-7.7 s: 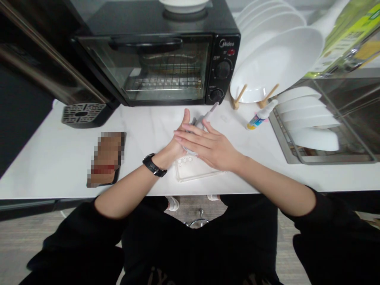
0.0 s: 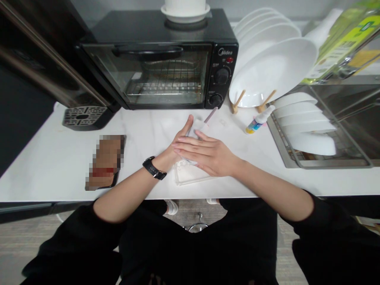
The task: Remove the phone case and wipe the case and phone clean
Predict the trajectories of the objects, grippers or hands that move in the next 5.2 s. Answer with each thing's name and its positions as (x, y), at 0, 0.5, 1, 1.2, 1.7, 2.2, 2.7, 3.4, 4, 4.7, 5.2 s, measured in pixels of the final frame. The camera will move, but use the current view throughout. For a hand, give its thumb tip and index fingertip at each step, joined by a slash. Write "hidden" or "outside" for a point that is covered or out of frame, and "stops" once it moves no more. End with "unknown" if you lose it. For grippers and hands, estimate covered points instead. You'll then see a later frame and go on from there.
lilac smartphone: hidden (200, 132) (202, 139) (202, 139) (199, 115) (209, 118) (205, 122) (199, 123) (198, 129) (195, 133) (198, 128)
light gray cleaning cloth: (194, 142) (211, 120) (201, 142) (201, 141) (207, 125) (221, 111) (210, 117) (212, 113) (209, 123) (201, 136) (216, 117)
right hand: (193, 162)/(173, 151) (213, 128)/(201, 109) (201, 147)/(186, 140) (207, 143)/(195, 137) (205, 114)/(199, 113) (222, 104)/(219, 109) (218, 113)/(210, 112) (216, 114)/(205, 104) (213, 126)/(200, 111) (202, 139)/(189, 127) (218, 123)/(208, 104)

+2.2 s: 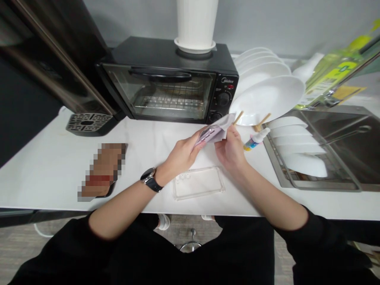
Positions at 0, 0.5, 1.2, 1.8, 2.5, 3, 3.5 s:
lilac smartphone: (210, 134) (206, 138) (200, 138) (199, 144) (196, 147) (200, 142) (197, 151)
light gray cleaning cloth: (221, 128) (211, 135) (213, 131) (210, 141) (202, 152) (217, 135) (202, 158)
left hand: (205, 143)/(209, 128) (209, 147)/(207, 118) (205, 142)/(207, 136) (203, 144)/(206, 142) (204, 145)/(207, 145) (206, 145)/(207, 139) (209, 148)/(208, 144)
right hand: (223, 123)/(220, 127) (220, 132)/(211, 130) (217, 133)/(207, 123) (214, 143)/(203, 129) (202, 154)/(191, 143) (218, 140)/(210, 124) (201, 156)/(189, 149)

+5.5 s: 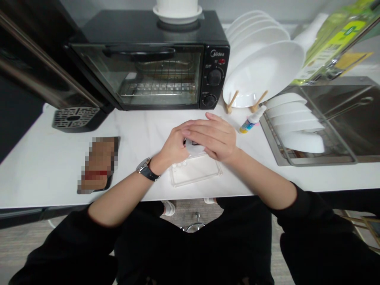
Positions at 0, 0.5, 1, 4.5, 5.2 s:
lilac smartphone: (192, 141) (191, 139) (192, 143) hidden (200, 143)
light gray cleaning cloth: (195, 148) (199, 141) (194, 150) (197, 144) (215, 113)
right hand: (203, 148)/(183, 132) (205, 146)/(186, 128) (201, 150)/(183, 134) (192, 153)/(182, 148) (227, 105)/(210, 111)

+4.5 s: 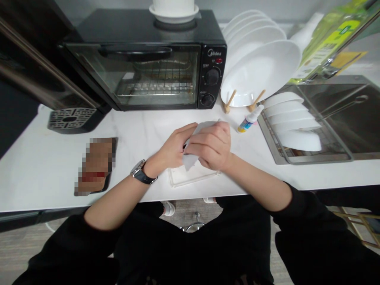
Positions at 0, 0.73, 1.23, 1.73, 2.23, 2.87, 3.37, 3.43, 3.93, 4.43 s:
lilac smartphone: hidden (199, 143) (190, 130) (180, 124) (188, 130) (188, 126) (189, 129) stops
light gray cleaning cloth: (196, 144) (213, 112) (187, 116) (185, 119) (191, 119) (191, 133) (184, 127) (184, 138) (189, 133) (185, 142)
right hand: (191, 153)/(181, 148) (225, 105)/(209, 111) (188, 129)/(179, 110) (180, 149)/(175, 117) (181, 145)/(179, 114) (187, 154)/(187, 119) (176, 162)/(173, 127) (178, 170)/(174, 135) (189, 154)/(188, 118) (175, 178)/(175, 135)

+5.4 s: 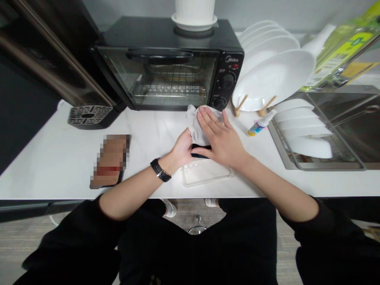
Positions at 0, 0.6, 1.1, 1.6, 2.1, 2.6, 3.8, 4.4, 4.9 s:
lilac smartphone: (202, 134) (198, 126) (204, 134) (198, 128) (204, 132) (203, 130) (202, 129) (204, 131) (201, 129)
light gray cleaning cloth: (201, 125) (199, 145) (201, 122) (196, 153) (202, 130) (199, 133) (200, 139) (203, 127) (199, 138)
left hand: (197, 124)/(209, 116) (186, 114)/(209, 115) (199, 125)/(211, 117) (185, 117)/(210, 120) (194, 119)/(211, 118) (191, 122)/(209, 119) (192, 121)/(210, 119) (195, 119)/(210, 114) (190, 121)/(207, 120)
right hand: (191, 151)/(196, 114) (197, 177)/(199, 136) (196, 147)/(202, 109) (190, 189)/(190, 144) (199, 155)/(206, 116) (187, 177)/(190, 132) (186, 180)/(190, 138) (201, 154)/(208, 114) (185, 186)/(188, 141)

